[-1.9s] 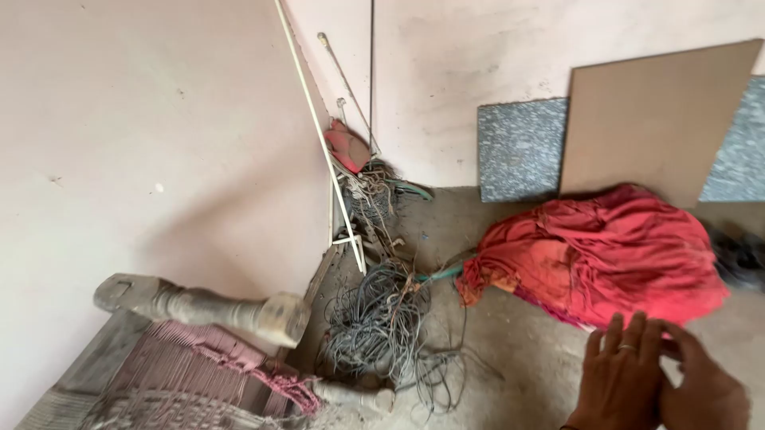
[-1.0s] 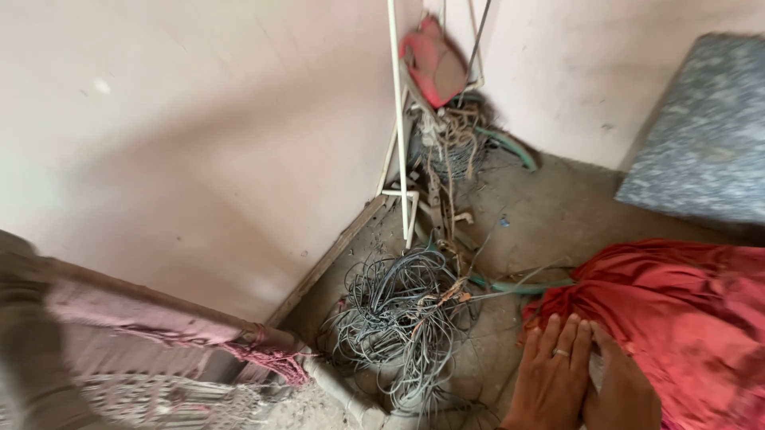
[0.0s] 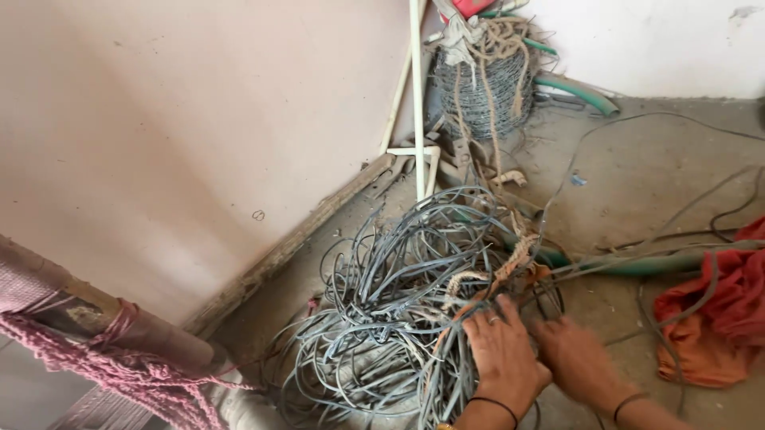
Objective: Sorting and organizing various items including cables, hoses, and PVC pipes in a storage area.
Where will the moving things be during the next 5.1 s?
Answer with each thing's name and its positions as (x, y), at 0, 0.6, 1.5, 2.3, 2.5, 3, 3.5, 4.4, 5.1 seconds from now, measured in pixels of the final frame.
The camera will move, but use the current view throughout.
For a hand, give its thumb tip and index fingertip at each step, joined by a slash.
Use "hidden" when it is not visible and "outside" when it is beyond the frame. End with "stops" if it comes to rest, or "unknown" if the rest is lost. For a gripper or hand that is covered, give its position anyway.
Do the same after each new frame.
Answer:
tangled grey cable bundle: (412, 311) (428, 322) (438, 310) (490, 307) (573, 287) (682, 342) (657, 341) (641, 329) (641, 352)
left hand: (534, 364)/(501, 296) (553, 409)/(540, 372) (515, 371)/(472, 341) (552, 329)/(540, 313) outside/(758, 327) (632, 397)/(627, 389) (594, 416)/(580, 394) (447, 375)/(439, 359) (610, 367)/(557, 294)
right hand: (543, 355)/(531, 318) (581, 389)/(565, 349) (505, 358)/(538, 331) (590, 327)/(577, 271) outside outside (661, 380)/(604, 338) outside/(545, 337) (728, 406)/(709, 345)

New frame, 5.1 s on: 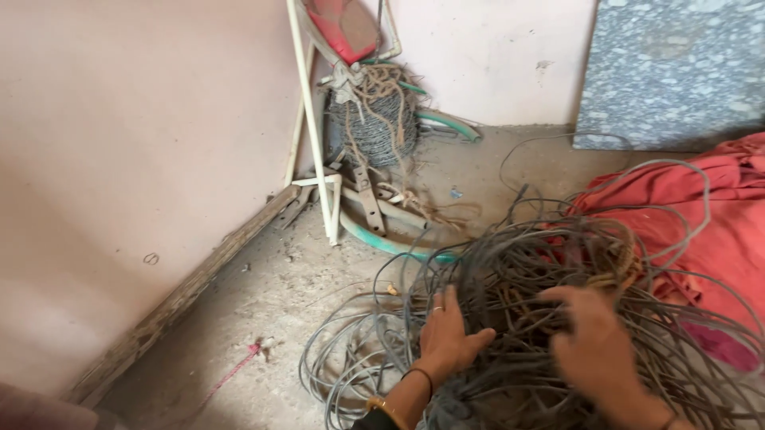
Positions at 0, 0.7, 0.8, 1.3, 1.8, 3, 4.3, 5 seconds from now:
tangled grey cable bundle: (526, 328) (476, 344) (478, 343) (497, 347) (495, 347) (495, 341) (492, 333) (487, 326)
brown jute rope: (619, 263) (619, 263) (619, 263) (534, 264) (537, 304) (515, 310) (585, 326) (595, 290)
left hand: (493, 334)/(449, 286) (345, 294)/(321, 278) (342, 306)/(306, 295) (428, 308)/(417, 286) (571, 357)/(523, 316) (526, 359)/(491, 342) (500, 379)/(463, 310) (484, 385)/(465, 387)
right hand: (565, 338)/(547, 297) (555, 290)/(568, 258) (595, 276)/(599, 251) (525, 290)/(546, 290) outside/(527, 406) (515, 371)/(510, 317) (553, 308)/(572, 276) (609, 330)/(592, 293)

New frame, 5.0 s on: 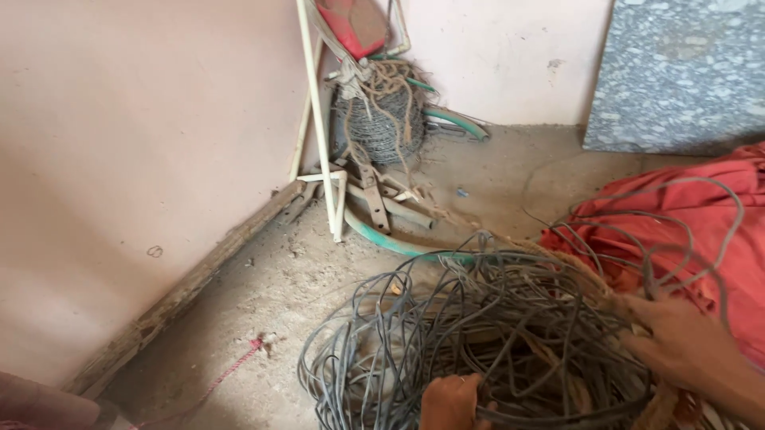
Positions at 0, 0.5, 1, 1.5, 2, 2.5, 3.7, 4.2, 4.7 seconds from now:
tangled grey cable bundle: (496, 340) (505, 351) (499, 368) (499, 368) (499, 368) (465, 341) (521, 335) (567, 331) (560, 333)
brown jute rope: (610, 305) (698, 266) (596, 182) (441, 298) (361, 247) stops
orange and tan strap: (583, 277) (583, 277) (642, 330) (539, 285) (539, 285) (539, 285) (557, 297) (573, 339) (625, 328)
left hand: (491, 400)/(471, 401) (446, 354)/(432, 351) (614, 317)/(628, 334) (368, 193)/(396, 231) (431, 312)/(392, 291) (433, 388)/(416, 326) (514, 348)/(502, 321) (520, 339)/(509, 308) (579, 369)/(556, 335)
right hand: (624, 348)/(606, 307) (649, 249)/(632, 245) (610, 122)/(567, 130) (496, 336)/(469, 354) (507, 345)/(502, 290) (507, 327)/(504, 288) (581, 317)/(582, 303) (621, 333)/(608, 339) (705, 353)/(693, 324)

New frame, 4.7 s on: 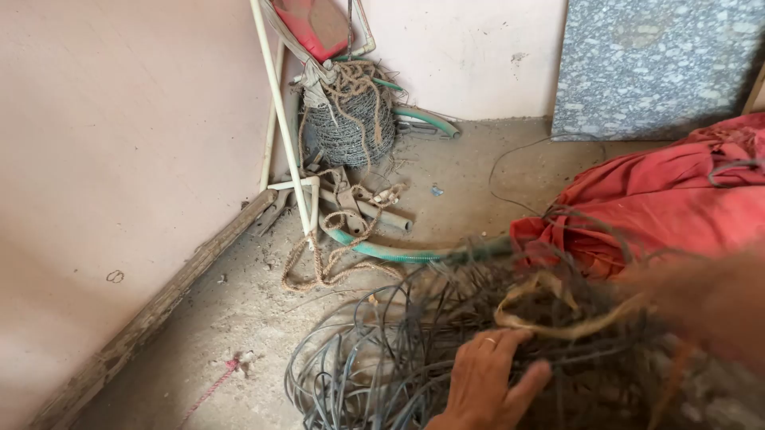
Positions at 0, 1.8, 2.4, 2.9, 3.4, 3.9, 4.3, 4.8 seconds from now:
tangled grey cable bundle: (490, 346) (497, 357) (663, 405) (628, 389) (602, 355) (602, 348) (587, 343) (593, 359)
orange and tan strap: (586, 320) hidden hidden outside hidden hidden hidden hidden
left hand: (542, 366)/(521, 332) (514, 360)/(505, 331) outside outside/(610, 388) outside/(473, 390) outside/(477, 407) (482, 424)/(475, 420) (475, 426)/(475, 423)

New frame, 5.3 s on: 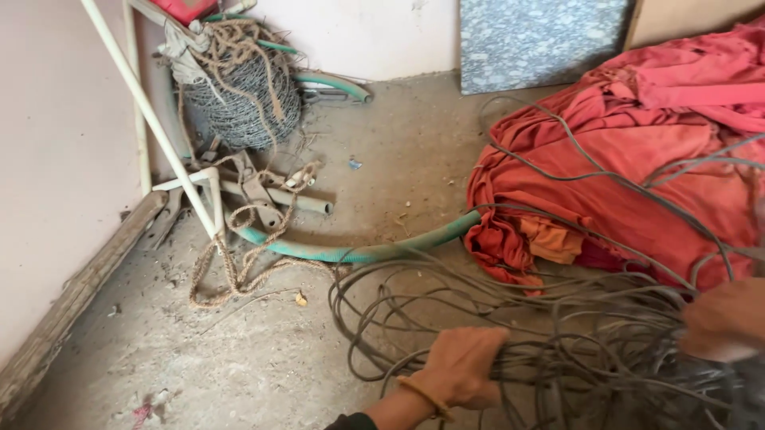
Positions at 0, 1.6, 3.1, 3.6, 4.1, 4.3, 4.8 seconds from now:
tangled grey cable bundle: (586, 352) (635, 344) outside outside outside outside hidden
left hand: (490, 381)/(493, 349) (654, 372)/(568, 310) outside outside outside (761, 360)/(763, 295) (582, 318)/(582, 292)
right hand: (686, 343)/(697, 330) (689, 330)/(662, 341) unknown

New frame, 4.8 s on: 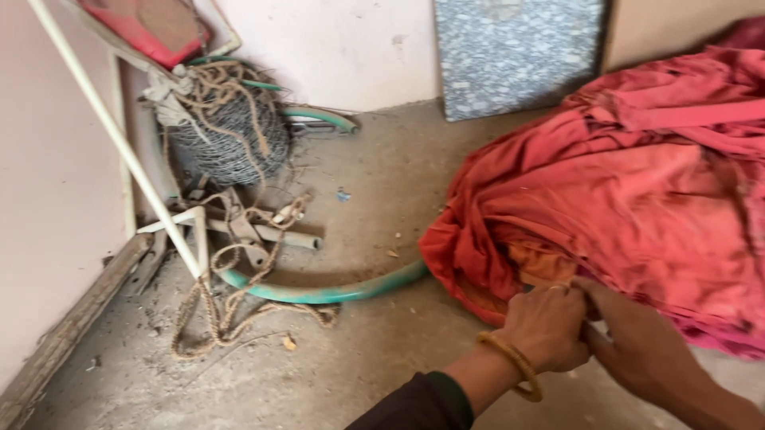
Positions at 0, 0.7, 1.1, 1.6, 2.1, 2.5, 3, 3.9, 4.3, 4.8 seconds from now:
brown jute rope: (227, 308) (227, 308) (227, 308) (227, 308) (227, 308) (227, 308) (227, 308) (230, 286) (241, 261) (247, 260)
green ribbed hose: (323, 294) (323, 294) (324, 279) (327, 293) (300, 300) (301, 297) (235, 265) stops
short grey pipe: (283, 236) (283, 236) (283, 236) (283, 236) (283, 236) (283, 236) (280, 231) (265, 228) (243, 227) (273, 234)
left hand: (578, 340)/(577, 313) (353, 223)/(339, 218) (287, 290)/(275, 281) (246, 298)/(233, 287) (247, 273)/(235, 264) (274, 259)/(262, 246) (289, 236)/(264, 220) (221, 263)/(224, 252) (206, 261)/(211, 249) (220, 243)/(221, 236)
right hand: (582, 327)/(579, 274) (312, 218)/(313, 216) (325, 290)/(318, 283) (279, 300)/(276, 283) (298, 300)/(301, 288) (320, 290)/(314, 278) (330, 266)/(335, 262) (259, 237)/(259, 229) (234, 237)/(249, 215) (249, 238)/(261, 227)

